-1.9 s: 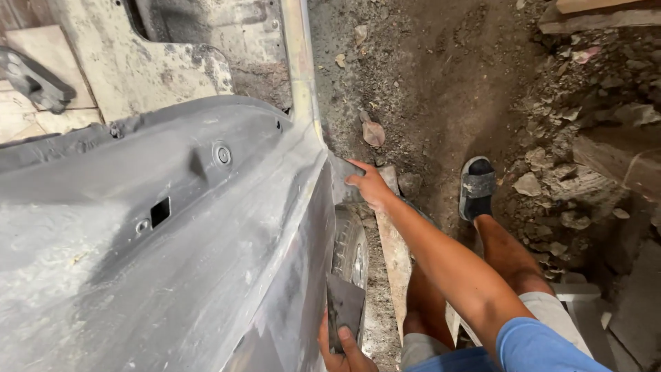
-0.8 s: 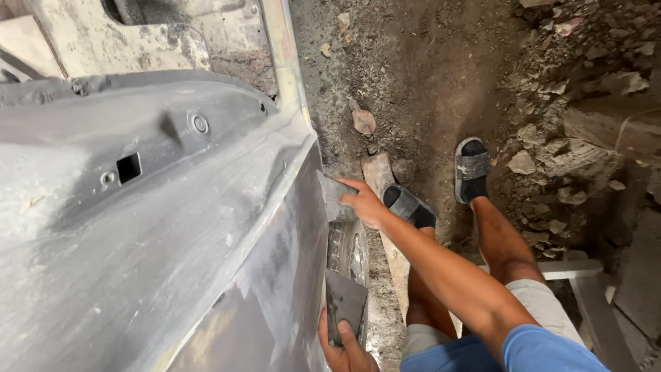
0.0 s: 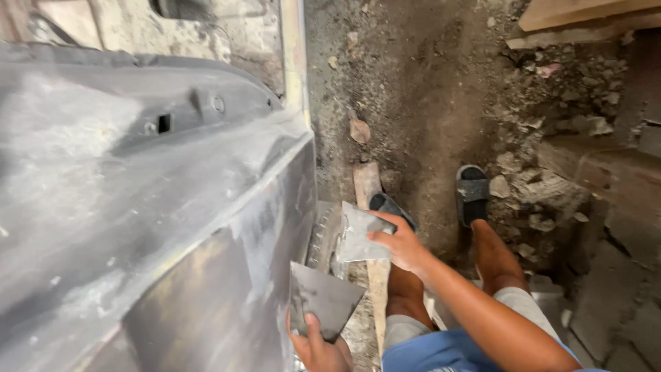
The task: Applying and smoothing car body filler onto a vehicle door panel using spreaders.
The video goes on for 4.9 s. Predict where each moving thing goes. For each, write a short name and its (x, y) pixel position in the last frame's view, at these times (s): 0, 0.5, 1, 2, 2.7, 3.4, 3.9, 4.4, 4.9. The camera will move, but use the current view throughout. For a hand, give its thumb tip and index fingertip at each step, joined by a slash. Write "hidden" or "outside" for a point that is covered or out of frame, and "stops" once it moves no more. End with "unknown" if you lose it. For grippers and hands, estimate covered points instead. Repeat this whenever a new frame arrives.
large metal spreader: (323, 298) (353, 281) (336, 302) (331, 324) outside outside outside outside outside
small metal spreader: (362, 234) (407, 265) (379, 230) (320, 224) outside (496, 358) outside outside outside
left hand: (308, 318)/(292, 303) (338, 292)/(322, 280) (317, 315)/(296, 297) (313, 331)/(296, 309) outside outside outside outside outside
right hand: (369, 239)/(362, 220) (417, 277)/(400, 257) (383, 232)/(380, 216) (321, 227)/(319, 214) outside/(408, 365) (505, 366)/(480, 327) outside outside/(404, 369) outside

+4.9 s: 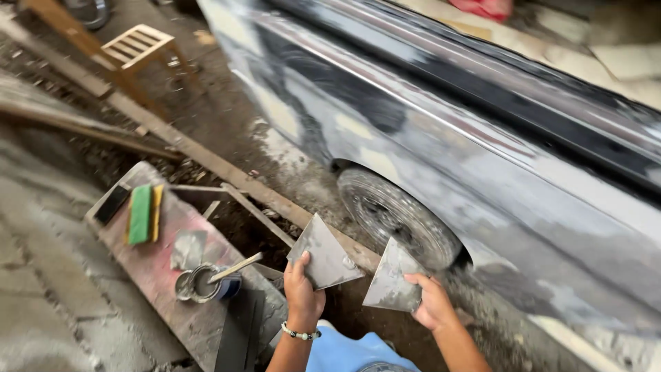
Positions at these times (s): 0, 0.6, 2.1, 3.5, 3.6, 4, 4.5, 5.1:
large metal spreader: (325, 256) (195, 263) (191, 337) (162, 295) (163, 291) (154, 298) (155, 295) (158, 284)
small metal spreader: (393, 279) (291, 269) (229, 299) (148, 277) (148, 276) (144, 282) (154, 288) (157, 288)
left hand: (305, 254)/(308, 246) (177, 280)/(189, 271) (194, 342)/(191, 340) (163, 296)/(157, 295) (163, 295)/(156, 291) (161, 296)/(161, 288) (162, 296)/(167, 287) (172, 303)/(169, 290)
right hand: (410, 277)/(403, 269) (298, 269)/(295, 254) (226, 290)/(225, 285) (166, 297)/(153, 281) (160, 289)/(152, 271) (157, 300)/(154, 279) (156, 298)/(153, 277) (163, 301)/(162, 280)

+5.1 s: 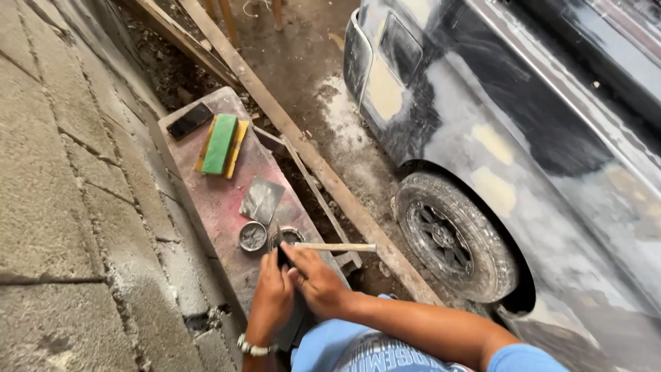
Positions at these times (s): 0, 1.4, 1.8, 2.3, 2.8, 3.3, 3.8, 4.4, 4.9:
large metal spreader: (274, 243) (278, 273) (256, 271) (276, 284) (278, 265) (289, 274) (283, 292) (284, 288) (273, 289)
small metal spreader: (284, 251) (263, 309) (282, 295) (286, 270) (275, 283) (297, 271) (307, 254) (311, 273) (302, 268)
left hand: (288, 270)/(281, 252) (281, 270)/(288, 266) (229, 265)/(230, 265) (248, 265)/(249, 265) (267, 263)/(273, 265) (293, 274)/(300, 277) (279, 278)/(286, 282) (271, 285)/(279, 287) (264, 271)/(278, 277)
right hand: (291, 268)/(287, 243) (287, 321)/(262, 313) (304, 304)/(276, 291) (300, 291)/(278, 273) (302, 290)/(279, 276) (308, 271)/(292, 256) (308, 250)/(307, 244) (313, 258)/(311, 260) (316, 273)/(308, 271)

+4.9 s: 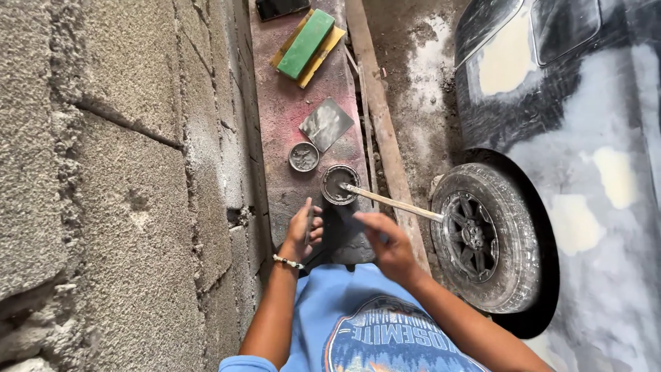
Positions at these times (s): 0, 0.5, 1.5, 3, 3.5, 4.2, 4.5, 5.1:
large metal spreader: (309, 222) (327, 198) (334, 191) (422, 346) (458, 344) (460, 327) (499, 332) (337, 169)
small metal spreader: (354, 220) (327, 232) (336, 224) (468, 343) (444, 365) outside (472, 332) (414, 276)
left hand: (307, 202)/(317, 212) (324, 208)/(343, 211) (333, 210)/(349, 174) (443, 342)/(428, 351) (474, 351)/(459, 349) (468, 306)/(464, 303) (497, 325)/(495, 320) (314, 156)/(318, 155)
right hand: (367, 231)/(359, 226) (352, 236)/(339, 224) (347, 243)/(340, 216) (488, 351)/(479, 350) (469, 367)/(467, 366) outside (486, 343)/(483, 343) (405, 235)/(405, 235)

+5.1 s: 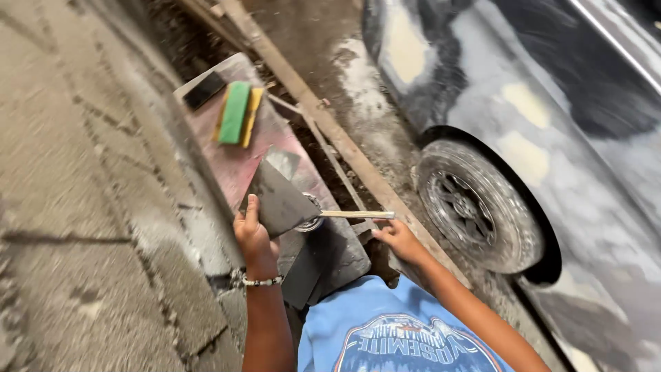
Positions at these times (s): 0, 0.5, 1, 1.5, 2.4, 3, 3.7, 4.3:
large metal spreader: (277, 199) (277, 235) (276, 235) (278, 234) (293, 222) (288, 214) (473, 229) (582, 220)
small metal spreader: (401, 263) (364, 258) (390, 258) (401, 269) (407, 258) (444, 251) (484, 245) (580, 305)
wooden stirring stick: (353, 214) (334, 218) (353, 215) (360, 217) (363, 214) (351, 214) stops
left hand: (250, 197)/(256, 195) (256, 231)/(262, 230) (257, 229)/(263, 229) (256, 231)/(266, 230) (269, 219)/(282, 222) (258, 211)/(271, 205) (461, 208)/(467, 217) (568, 201)/(573, 206)
right hand: (376, 230)/(379, 230) (339, 219)/(334, 214) (371, 213)/(360, 210) (381, 216)/(369, 210) (390, 215)/(378, 205) (363, 220)/(364, 235) (511, 231)/(488, 216) (606, 318)/(598, 301)

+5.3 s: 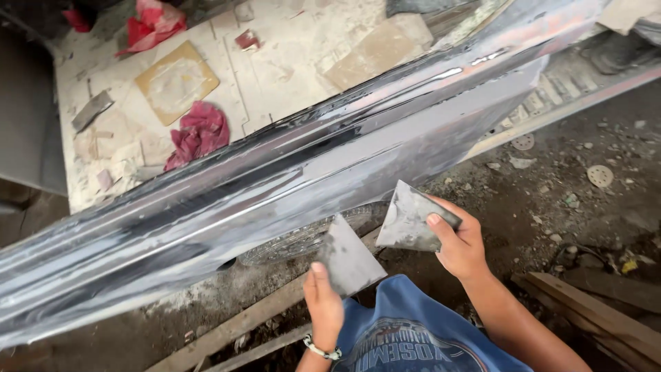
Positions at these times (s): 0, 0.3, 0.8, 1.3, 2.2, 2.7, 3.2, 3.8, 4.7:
large metal spreader: (348, 258) (360, 236) (363, 219) (409, 233) (375, 211) (346, 221) (341, 224) (346, 221) (351, 220)
small metal spreader: (413, 220) (406, 258) (415, 271) (416, 256) (390, 231) (381, 215) (380, 209) (380, 205) (380, 212)
left hand: (328, 262)/(342, 258) (328, 231)/(345, 227) (342, 223)/(351, 218) (401, 250)/(409, 229) (363, 217)/(368, 208) (340, 223)/(346, 216) (334, 224)/(334, 219) (340, 216)/(338, 215) (344, 214)/(343, 215)
right hand: (430, 220)/(422, 201) (403, 265)/(399, 241) (428, 274)/(426, 262) (417, 251)/(419, 237) (398, 229)/(398, 224) (387, 216)/(390, 212) (384, 211)/(390, 208) (376, 209)/(391, 199) (378, 218)/(389, 209)

